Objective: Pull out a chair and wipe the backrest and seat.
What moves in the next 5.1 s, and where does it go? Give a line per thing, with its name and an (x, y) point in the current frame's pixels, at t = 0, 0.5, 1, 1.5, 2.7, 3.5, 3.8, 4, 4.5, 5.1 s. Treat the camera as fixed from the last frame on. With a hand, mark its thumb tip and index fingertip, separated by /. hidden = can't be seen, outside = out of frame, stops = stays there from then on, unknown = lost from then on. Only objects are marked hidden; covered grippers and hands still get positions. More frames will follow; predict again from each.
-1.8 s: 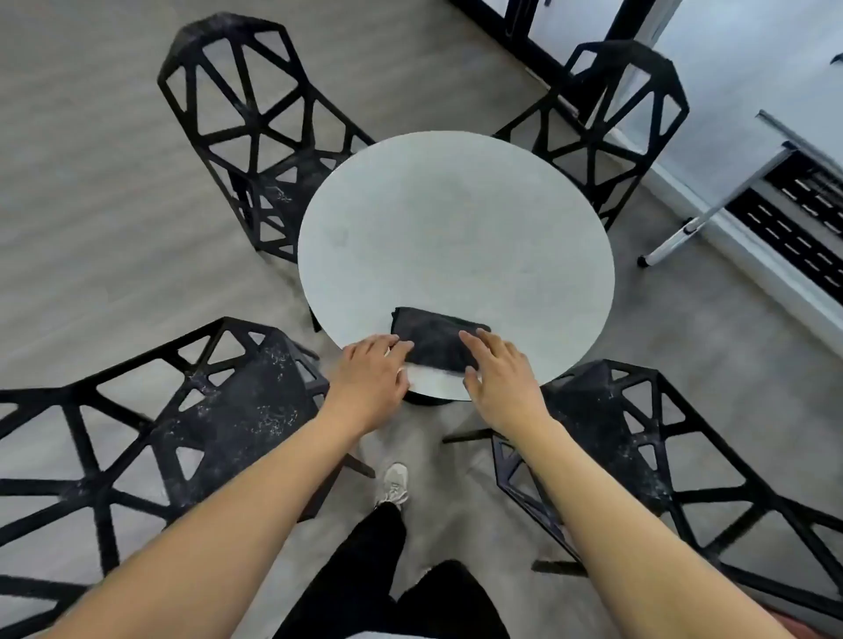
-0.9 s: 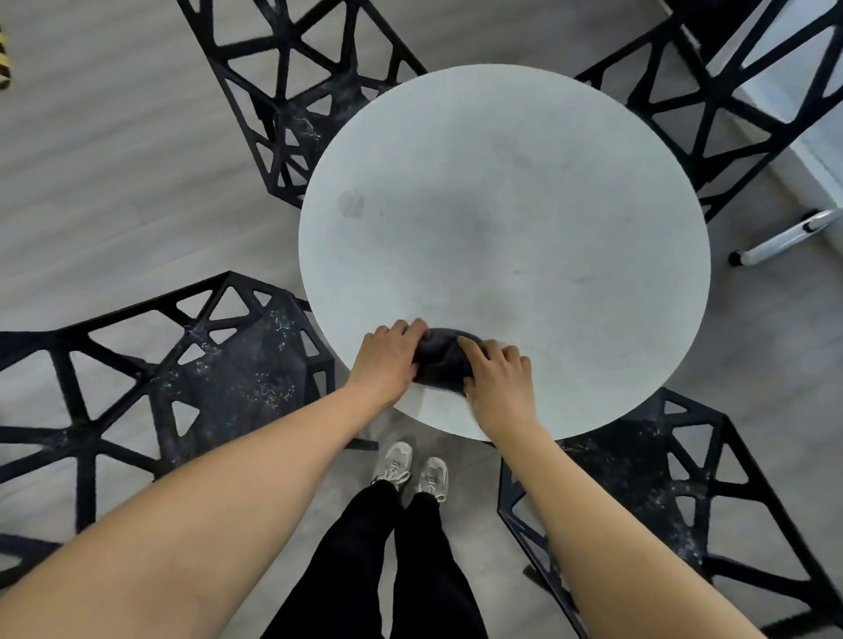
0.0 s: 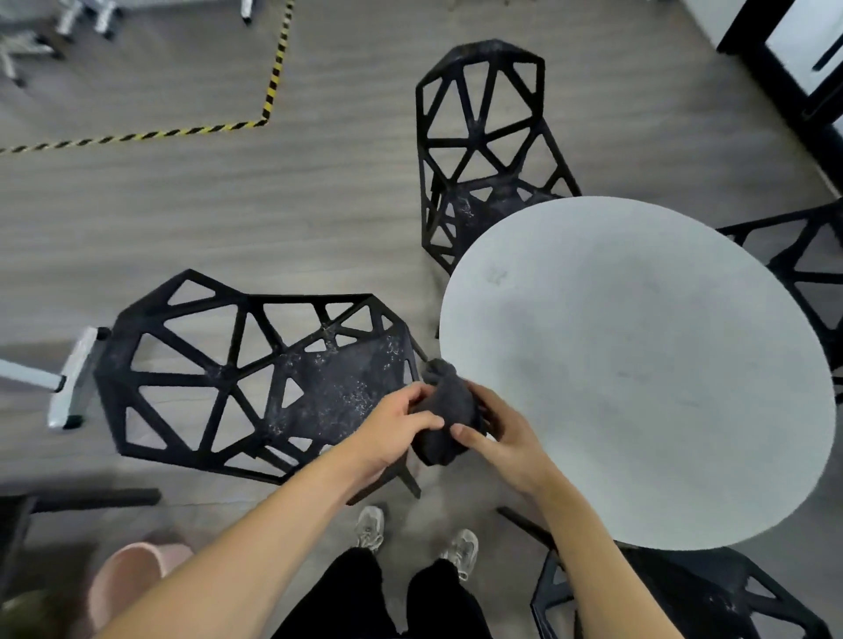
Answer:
dark gray rag: (445, 415) (332, 373) (293, 325) (328, 311) (395, 362) (273, 237) (258, 233) (247, 224) (274, 228) (237, 236)
black lattice chair: (270, 389) (270, 389) (270, 389) (259, 391) (289, 346) (235, 317) (245, 314) stops
left hand: (437, 422)/(448, 405) (308, 384)/(313, 363) (201, 430)/(205, 429) (260, 465)/(236, 474) (236, 389)/(223, 372) (173, 266)/(168, 250) (185, 261)/(196, 256) (184, 261)/(197, 255) (180, 264)/(192, 264) (179, 264)/(191, 264)
right hand: (452, 429)/(457, 384) (354, 389)/(340, 359) (302, 322)/(294, 307) (325, 304)/(325, 286) (395, 355)/(408, 343) (284, 247)/(278, 217) (254, 234)/(261, 209) (233, 232)/(234, 210) (277, 227)/(275, 206) (235, 229)/(236, 214)

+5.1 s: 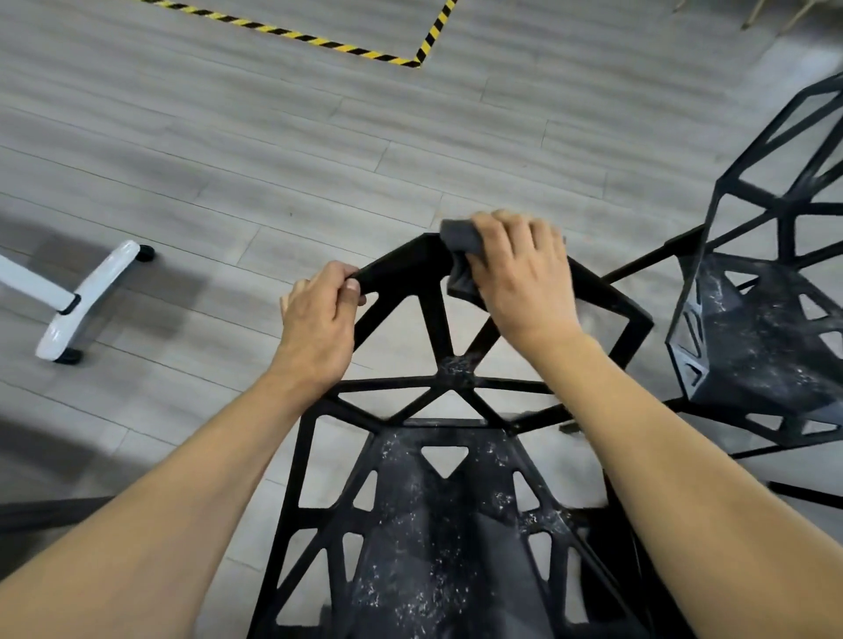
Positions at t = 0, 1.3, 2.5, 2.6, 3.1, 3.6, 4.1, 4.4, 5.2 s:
dark gray rag: (469, 260) (390, 273) (391, 307) (458, 298) (514, 282) (467, 333) (462, 386) (470, 369) (454, 370)
black lattice chair: (445, 435) (416, 499) (418, 522) (419, 522) (424, 533) (416, 532) stops
left hand: (344, 278)/(360, 280) (304, 387)/(320, 390) (304, 389)/(318, 388) (304, 389)/(316, 388) (307, 389)/(317, 384) stops
right hand: (475, 248)/(483, 217) (372, 286)/(375, 246) (401, 332)/(386, 309) (465, 324)/(467, 288) (498, 316)/(490, 289) (450, 359)/(461, 331) (446, 399)/(449, 381) (448, 388)/(461, 364) (447, 384)/(438, 367)

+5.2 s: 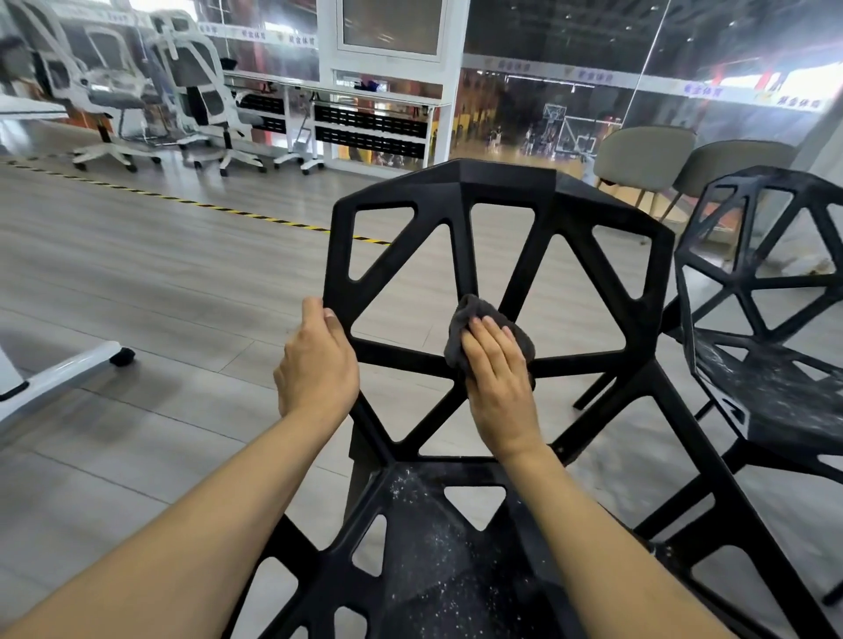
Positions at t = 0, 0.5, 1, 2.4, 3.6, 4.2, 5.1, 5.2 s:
dark gray rag: (485, 336) (395, 198) (360, 230) (367, 347) (512, 364) (505, 281) (517, 357) (542, 363)
black lattice chair: (472, 464) (468, 457) (469, 466) (477, 483) (476, 468) stops
left hand: (323, 310)/(327, 320) (320, 310)/(331, 316) (317, 343)/(332, 308) (290, 415)/(315, 390) (428, 380)/(430, 338) (426, 384)/(435, 346) (419, 385)/(432, 354) (419, 382)/(431, 353)
right hand: (476, 364)/(468, 327) (375, 229)/(374, 187) (357, 269)/(347, 223) (373, 361)/(378, 327) (518, 357)/(536, 347) (517, 258)/(533, 254) (531, 378)/(520, 341) (561, 369)/(554, 334)

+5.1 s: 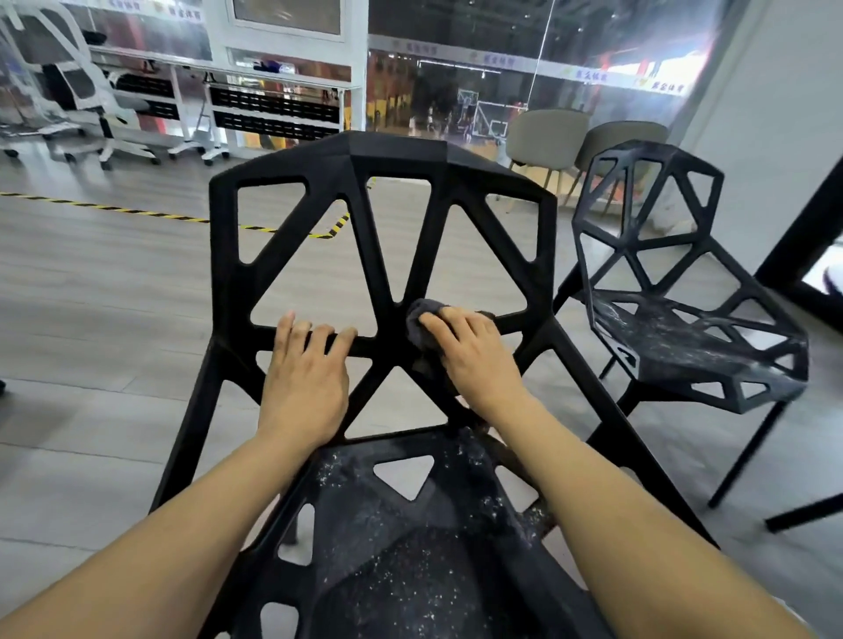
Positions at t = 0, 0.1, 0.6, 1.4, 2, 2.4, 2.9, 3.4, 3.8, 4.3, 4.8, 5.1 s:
dark gray rag: (432, 329) (455, 332) (477, 320) (531, 271) (549, 286) (536, 296) (543, 348) (546, 341) (420, 312) (382, 332) (285, 340) (272, 351)
left hand: (335, 369)/(345, 336) (335, 366)/(345, 335) (422, 312)/(407, 254) (418, 327)/(404, 264) (406, 323)/(402, 264) (407, 322)/(402, 263) (407, 323)/(400, 264) (303, 426)/(313, 390) (207, 440)/(204, 365) (207, 426)/(210, 353) (209, 390)/(212, 336) (202, 378)/(211, 347)
right hand: (447, 348)/(433, 313) (474, 336)/(464, 303) (486, 309)/(479, 288) (511, 286)/(508, 256) (552, 315)/(546, 280) (530, 322)/(521, 285) (546, 329)/(559, 311) (574, 304)/(581, 324) (432, 310)/(439, 289) (377, 326)/(379, 309) (287, 336)/(293, 321) (300, 326)/(284, 308)

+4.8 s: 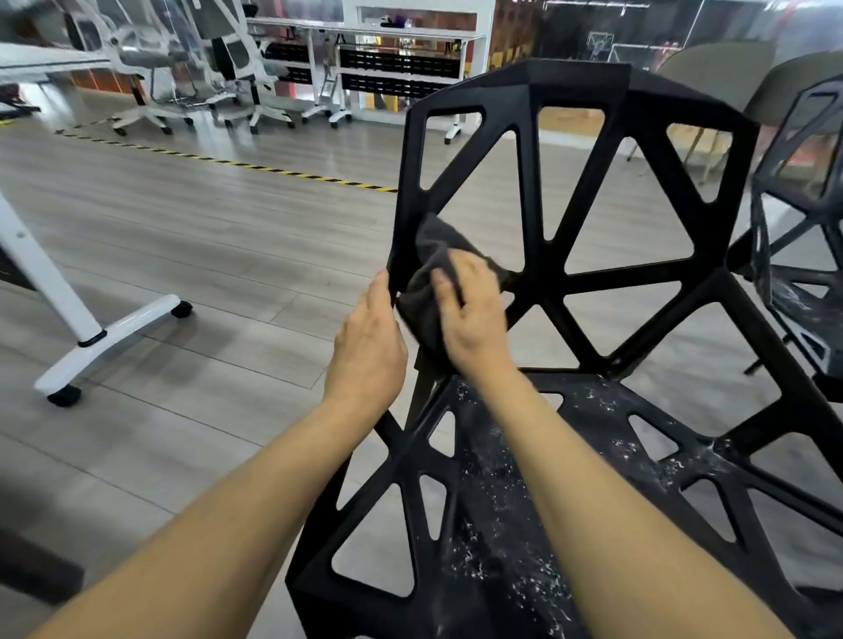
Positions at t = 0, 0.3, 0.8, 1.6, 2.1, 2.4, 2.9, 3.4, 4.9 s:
dark gray rag: (437, 279) (426, 288) (439, 283) (494, 372) (500, 364) (485, 310) (375, 256) (375, 247) (386, 381)
black lattice chair: (540, 379) (537, 377) (533, 372) (547, 377) (547, 377) (547, 377) (537, 368) (529, 372) (533, 401)
left hand: (376, 316)/(379, 269) (372, 304)/(378, 278) (375, 329)/(370, 299) (484, 321)/(497, 338) (479, 343)/(494, 339) (448, 324)/(439, 309) (356, 361)/(372, 373) (347, 372)/(355, 400) (316, 454)/(340, 442)
right hand: (442, 275)/(445, 262) (454, 267)/(439, 249) (471, 226)/(454, 221) (524, 377)/(492, 341) (527, 331)/(496, 343) (493, 303)/(499, 296) (361, 258)/(404, 230) (375, 265)/(394, 256) (392, 413)/(390, 373)

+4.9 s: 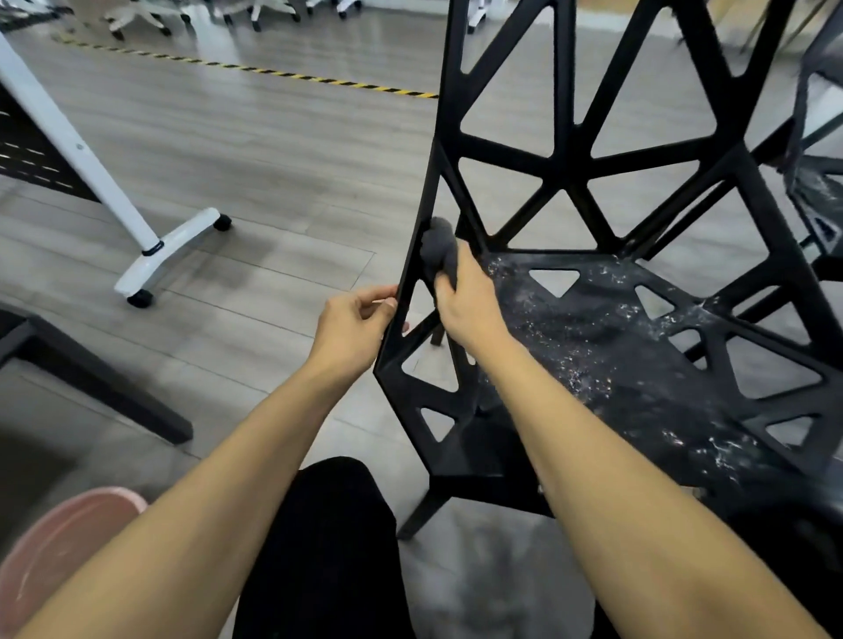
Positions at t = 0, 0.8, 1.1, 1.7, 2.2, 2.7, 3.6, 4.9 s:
dark gray rag: (439, 250) (438, 321) (417, 343) (439, 341) (495, 244) (495, 255) (497, 297) (592, 279)
left hand: (390, 301)/(409, 290) (394, 291)/(402, 285) (394, 291)/(400, 287) (393, 293)/(401, 293) (466, 305)/(458, 270) (453, 302)/(450, 287) (459, 298)/(453, 293) (443, 291)/(441, 285)
right hand: (444, 275)/(441, 245) (438, 350)/(435, 336) (427, 375)/(421, 344) (451, 364)/(447, 342) (497, 258)/(506, 236) (505, 274)/(510, 261) (494, 325)/(488, 303) (579, 298)/(593, 283)

